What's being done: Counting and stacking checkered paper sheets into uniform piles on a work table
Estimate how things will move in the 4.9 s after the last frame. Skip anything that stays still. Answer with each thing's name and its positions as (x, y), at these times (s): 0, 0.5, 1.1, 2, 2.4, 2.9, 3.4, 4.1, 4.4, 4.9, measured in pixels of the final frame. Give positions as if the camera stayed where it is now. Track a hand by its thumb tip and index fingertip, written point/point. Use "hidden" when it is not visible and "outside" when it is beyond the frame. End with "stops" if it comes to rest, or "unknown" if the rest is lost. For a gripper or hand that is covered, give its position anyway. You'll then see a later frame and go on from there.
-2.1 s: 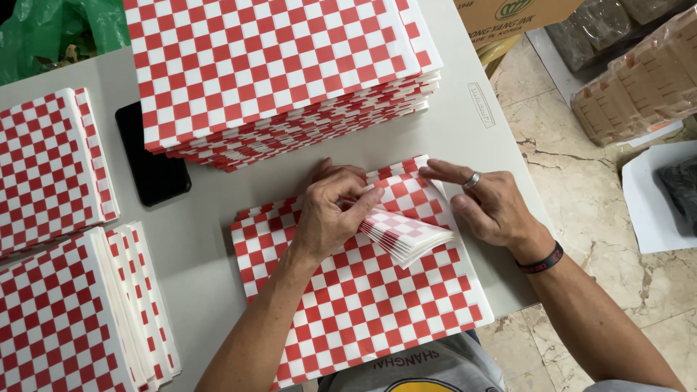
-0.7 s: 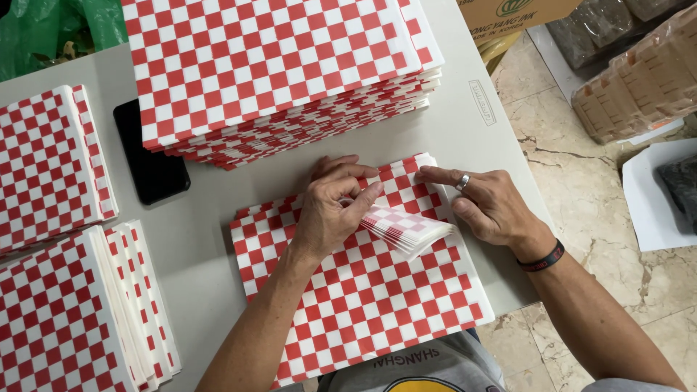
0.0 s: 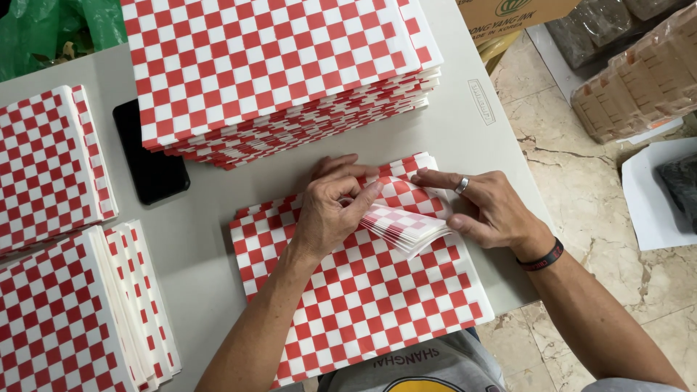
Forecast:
left hand: (382, 187)/(361, 209) (378, 186)/(361, 213) (385, 189)/(362, 208) (383, 191)/(365, 208) (383, 191)/(370, 188) (383, 194)/(357, 212) (389, 199)/(369, 180) (387, 196)/(363, 209) (391, 200)/(372, 178) (388, 192)/(368, 207)
right hand: (451, 222)/(421, 170) (459, 183)/(432, 153) (460, 193)/(436, 153) (453, 191)/(427, 158) (465, 203)/(434, 157) (452, 189)/(427, 154) (468, 189)/(438, 151) (450, 193)/(425, 162) (469, 189)/(439, 151) (453, 197)/(427, 165)

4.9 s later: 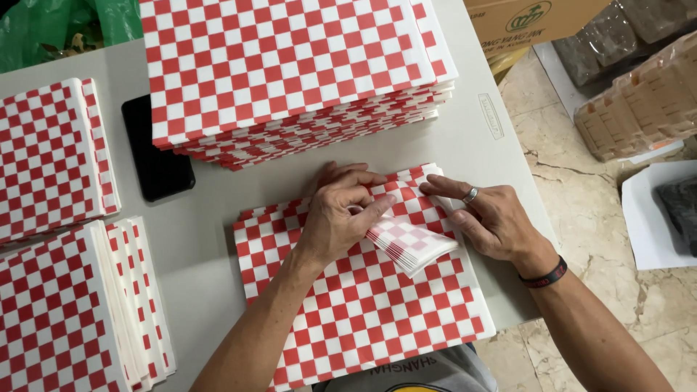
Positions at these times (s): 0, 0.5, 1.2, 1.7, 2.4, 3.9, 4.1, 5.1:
left hand: (394, 203)/(372, 216) (396, 212)/(382, 201) (379, 193)/(370, 220) (390, 205)/(371, 213) (392, 206)/(370, 221) (390, 205)/(370, 221) (393, 204)/(370, 213) (390, 198)/(372, 215)
right hand: (459, 211)/(433, 178) (478, 202)/(449, 165) (469, 200)/(440, 168) (456, 213)/(425, 176) (455, 203)/(433, 171) (458, 201)/(434, 170) (459, 212)/(432, 178) (466, 211)/(440, 173)

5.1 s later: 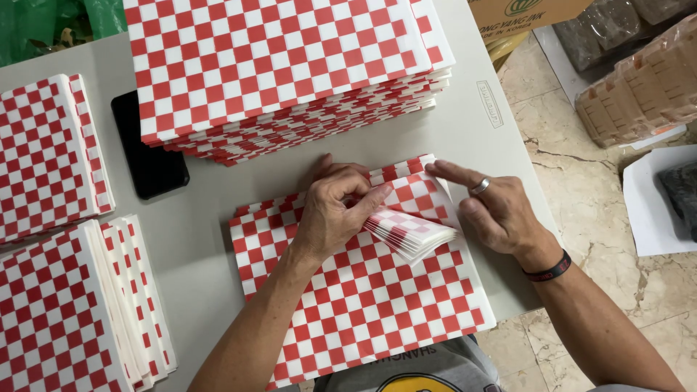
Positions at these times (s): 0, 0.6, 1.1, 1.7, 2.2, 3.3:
right hand: (467, 202)/(440, 164) (452, 205)/(426, 171) (464, 190)/(437, 159) (470, 194)/(441, 159) (459, 211)/(432, 168) (467, 190)/(439, 158)

